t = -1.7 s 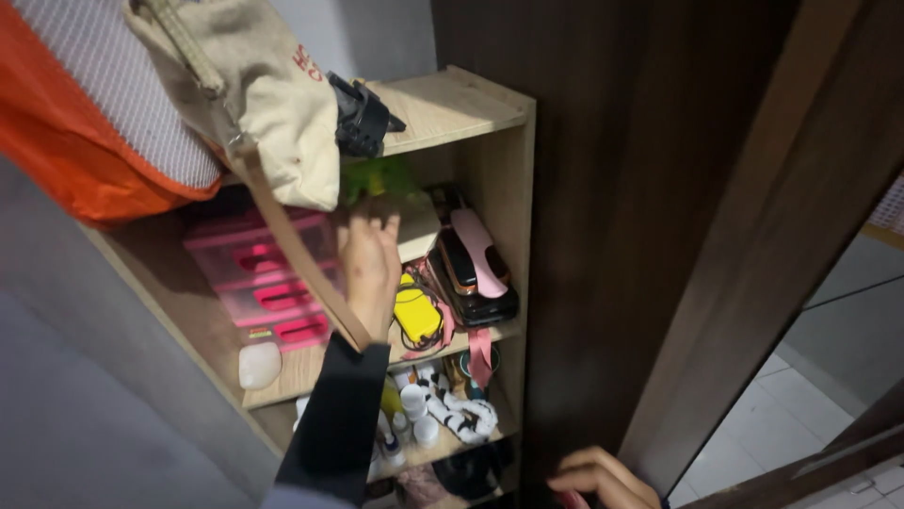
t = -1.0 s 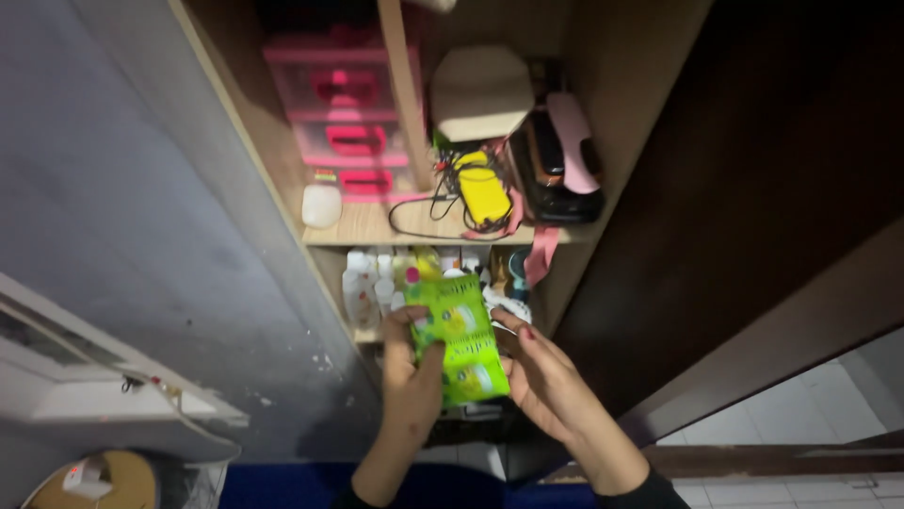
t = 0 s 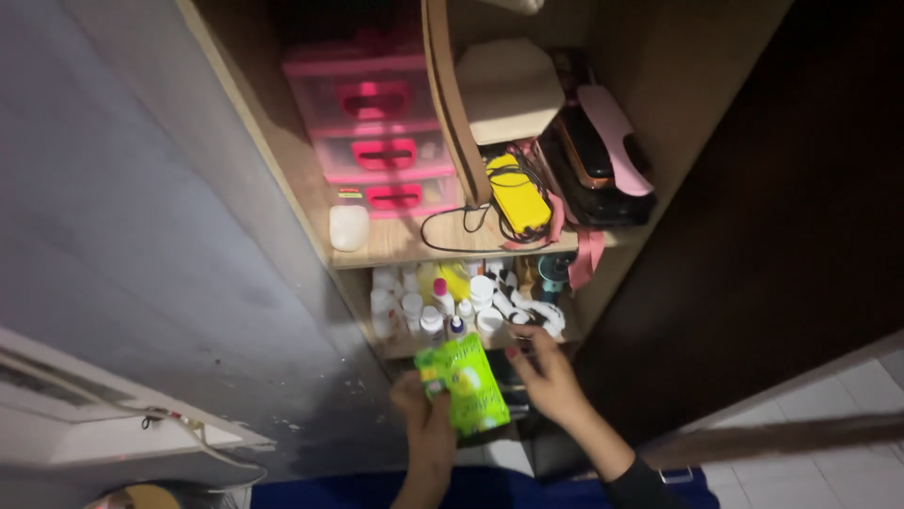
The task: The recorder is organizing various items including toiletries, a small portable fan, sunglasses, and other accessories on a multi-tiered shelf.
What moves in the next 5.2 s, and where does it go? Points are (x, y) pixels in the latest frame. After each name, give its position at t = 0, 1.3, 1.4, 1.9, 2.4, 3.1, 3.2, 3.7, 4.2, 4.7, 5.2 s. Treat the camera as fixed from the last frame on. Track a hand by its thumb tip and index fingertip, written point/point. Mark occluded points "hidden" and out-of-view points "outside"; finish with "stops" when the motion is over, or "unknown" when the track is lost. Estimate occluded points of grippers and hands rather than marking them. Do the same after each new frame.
green plastic packet: (463, 383) (497, 359) (513, 329) (536, 283) (513, 302) stops
black and white fluffy headband: (528, 311) (528, 330) (544, 334) (521, 372) (504, 364) (539, 285) (541, 288) (539, 291) (538, 299) (531, 293) (533, 290)
teal portable fan: (554, 273) (588, 301) (584, 322) (573, 313) (508, 300) (509, 244) (510, 248) (505, 258) (504, 263) (502, 268) (500, 270)
left hand: (440, 386)/(421, 374) (484, 362)/(478, 338) (507, 336)/(492, 309) (535, 302)/(524, 284) (513, 312)/(507, 280) (507, 257)/(498, 248) (500, 257)/(496, 252) (492, 249)/(492, 244) (486, 246)/(487, 240) (490, 247)/(486, 240) (499, 252)/(495, 248)
right hand: (517, 352)/(523, 331) (562, 322)/(584, 315) (566, 343)/(585, 335) (550, 341)/(571, 321) (509, 335)/(520, 307) (529, 333)/(552, 289) (526, 338)/(548, 299) (541, 319)/(541, 304) (526, 326)/(534, 314) (504, 332)/(540, 297) (529, 319)/(541, 301)

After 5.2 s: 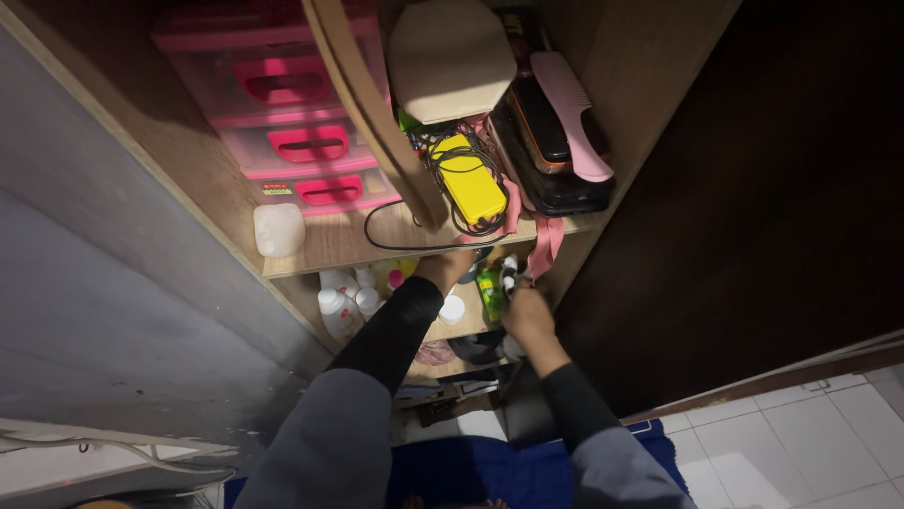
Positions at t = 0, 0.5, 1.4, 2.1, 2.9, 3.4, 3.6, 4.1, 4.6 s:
black and white fluffy headband: (513, 277) (504, 274) (491, 297) stops
teal portable fan: (477, 259) (477, 259) (438, 285) (408, 192) (218, 155) (223, 150) hidden hidden hidden
translucent drawer with pink handle: (308, 146) (308, 146) (308, 146) (177, 222) (179, 243) (244, 188) (292, 137) (277, 162) (277, 162)
left hand: (476, 240)/(472, 234) (477, 246)/(468, 226) (322, 257)/(321, 233) (218, 308)/(206, 227) (239, 351)/(230, 245) (264, 239)/(261, 181) (303, 170)/(296, 133) (486, 136)/(475, 122) (391, 115)/(380, 56)
right hand: (510, 308)/(521, 288) (485, 315)/(510, 269) (500, 327)/(484, 311) (469, 266)/(474, 217) (228, 200)/(252, 162) (400, 211)/(398, 212) (486, 317)/(478, 315) (574, 387)/(563, 382) (583, 391)/(573, 389)

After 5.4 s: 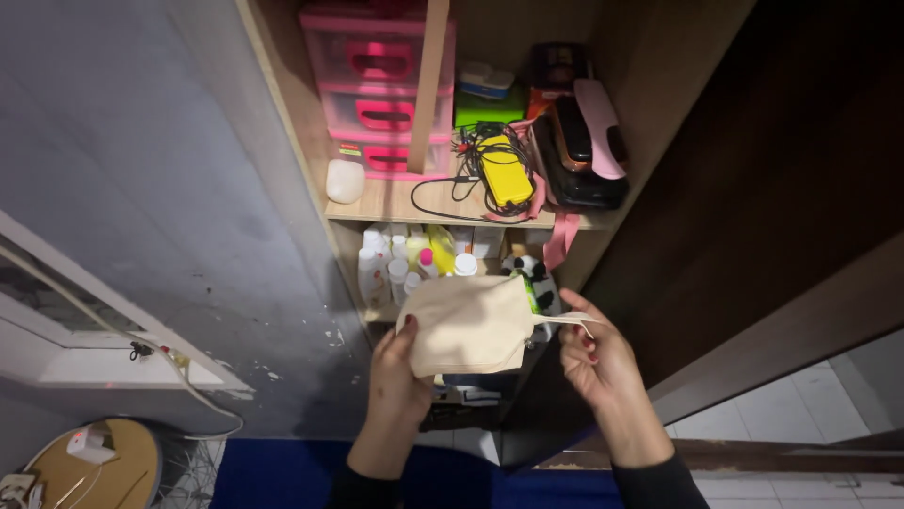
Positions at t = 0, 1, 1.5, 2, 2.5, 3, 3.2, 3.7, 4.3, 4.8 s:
cream zippered pouch: (469, 325) (484, 360) (499, 322) (504, 382) (516, 385) (491, 369) (497, 327) (503, 357) (465, 369) (406, 384)
left hand: (410, 318)/(423, 310) (433, 328)/(434, 331) (480, 348)/(454, 296) (487, 372)/(491, 362) (466, 373)/(467, 371) (479, 361)/(475, 351) (483, 329)/(473, 324) (471, 305)/(460, 279) (402, 359)/(414, 331) (376, 361)/(411, 358)
right hand: (576, 321)/(565, 295) (520, 378)/(522, 365) (525, 361)/(519, 352) (499, 392)/(502, 362) (488, 406)/(493, 371) (477, 430)/(504, 364) (496, 379)/(508, 343) (531, 362)/(529, 348) (520, 374)/(510, 344) (441, 314)/(436, 293)

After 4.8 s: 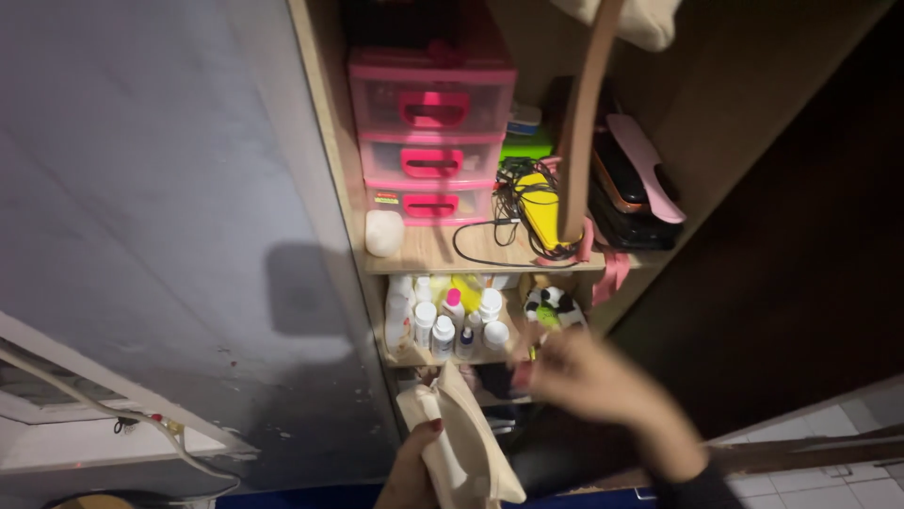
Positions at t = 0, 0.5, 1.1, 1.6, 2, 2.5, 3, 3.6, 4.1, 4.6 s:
cream zippered pouch: (459, 441) (451, 435) (511, 414) (539, 414) (585, 448) (546, 400) (582, 469) (511, 449) (509, 435) (499, 446)
yellow power bank with black cables: (542, 209) (518, 190) (612, 149) (584, 369) (613, 465) (577, 416) (567, 471) (517, 433) (502, 438) (492, 442)
left hand: (434, 425)/(464, 413) (430, 417)/(439, 404) (489, 385)/(504, 378) (512, 365)/(539, 357) (560, 426)/(539, 351) (510, 402)/(522, 390) (532, 447)/(505, 401) (483, 425)/(500, 404) (484, 425)/(470, 394) (464, 432)/(451, 384)
right hand: (526, 371)/(514, 348) (522, 227)/(519, 174) (613, 123)/(618, 98) (610, 352)/(574, 318) (591, 426)/(571, 394) outside/(555, 435) (614, 425)/(599, 405) (551, 444)/(522, 412) (482, 481)/(474, 463) (572, 370)/(567, 351)

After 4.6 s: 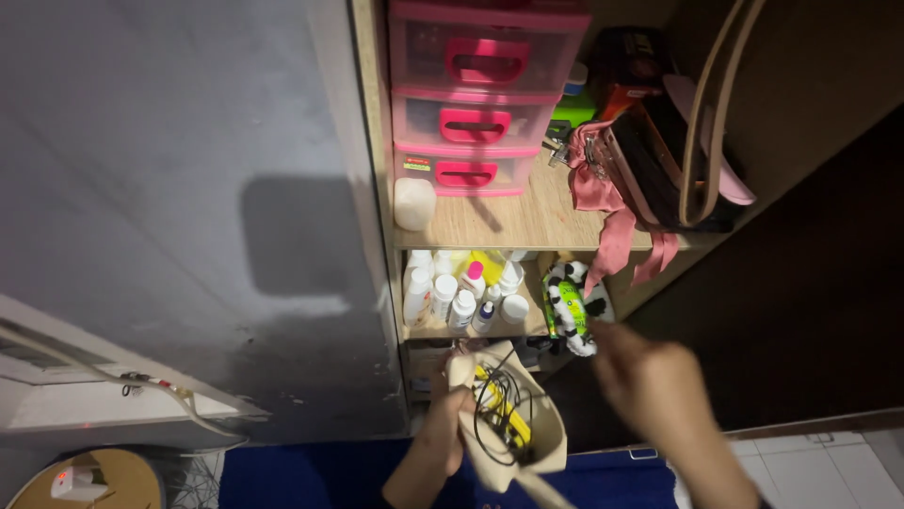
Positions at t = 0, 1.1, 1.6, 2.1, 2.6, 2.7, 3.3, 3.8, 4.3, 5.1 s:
cream zippered pouch: (507, 416) (511, 403) (475, 436) (486, 437) (484, 435) (482, 431) (494, 355) (476, 360) (469, 374) (397, 430)
yellow power bank with black cables: (500, 411) (508, 397) (478, 431) (489, 433) (487, 431) (487, 426) (493, 345) (477, 355) (470, 366) (403, 422)
left hand: (473, 401)/(460, 352) (468, 395)/(458, 337) (435, 429)/(439, 386) (445, 423)/(443, 379) (442, 420)/(457, 407) (442, 418)/(453, 411) (449, 339)/(457, 335) (433, 344)/(455, 336) (428, 371)/(408, 299) (359, 446)/(322, 373)
right hand: (593, 348)/(588, 328) (577, 347)/(569, 344) (532, 159)/(522, 144) (559, 139)/(552, 123) (577, 198)/(550, 184) (582, 200)/(557, 184) (522, 160)/(511, 145) (554, 151)/(548, 138) (558, 186)/(556, 169) (571, 233)/(561, 225)

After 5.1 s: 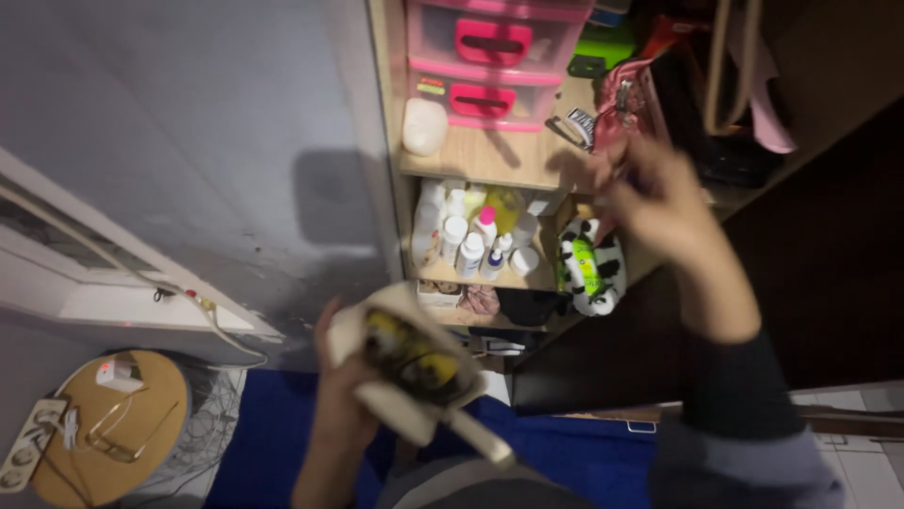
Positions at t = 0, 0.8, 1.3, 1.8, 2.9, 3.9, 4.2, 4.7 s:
cream zippered pouch: (407, 362) (478, 350) (481, 343) (484, 347) (454, 369) (449, 372) (449, 371) (449, 381)
yellow power bank with black cables: (414, 355) (477, 343) (481, 334) (485, 345) (455, 364) (451, 369) stops
metal nail clipper: (566, 133) (593, 177) (621, 192) hidden hidden hidden hidden hidden
black and white lettered sticker: (582, 123) (582, 123) (582, 123) (582, 123) (582, 123) hidden hidden (505, 158)
left hand: (370, 370)/(339, 301) (435, 344)/(424, 271) (438, 337)/(435, 277) (444, 333)/(444, 289) (413, 356)/(417, 317) (409, 362)/(408, 319) (410, 365)/(409, 319) (408, 370)/(407, 322)
right hand: (605, 183)/(596, 174) (607, 176)/(583, 176) (643, 191)/(623, 183) unknown

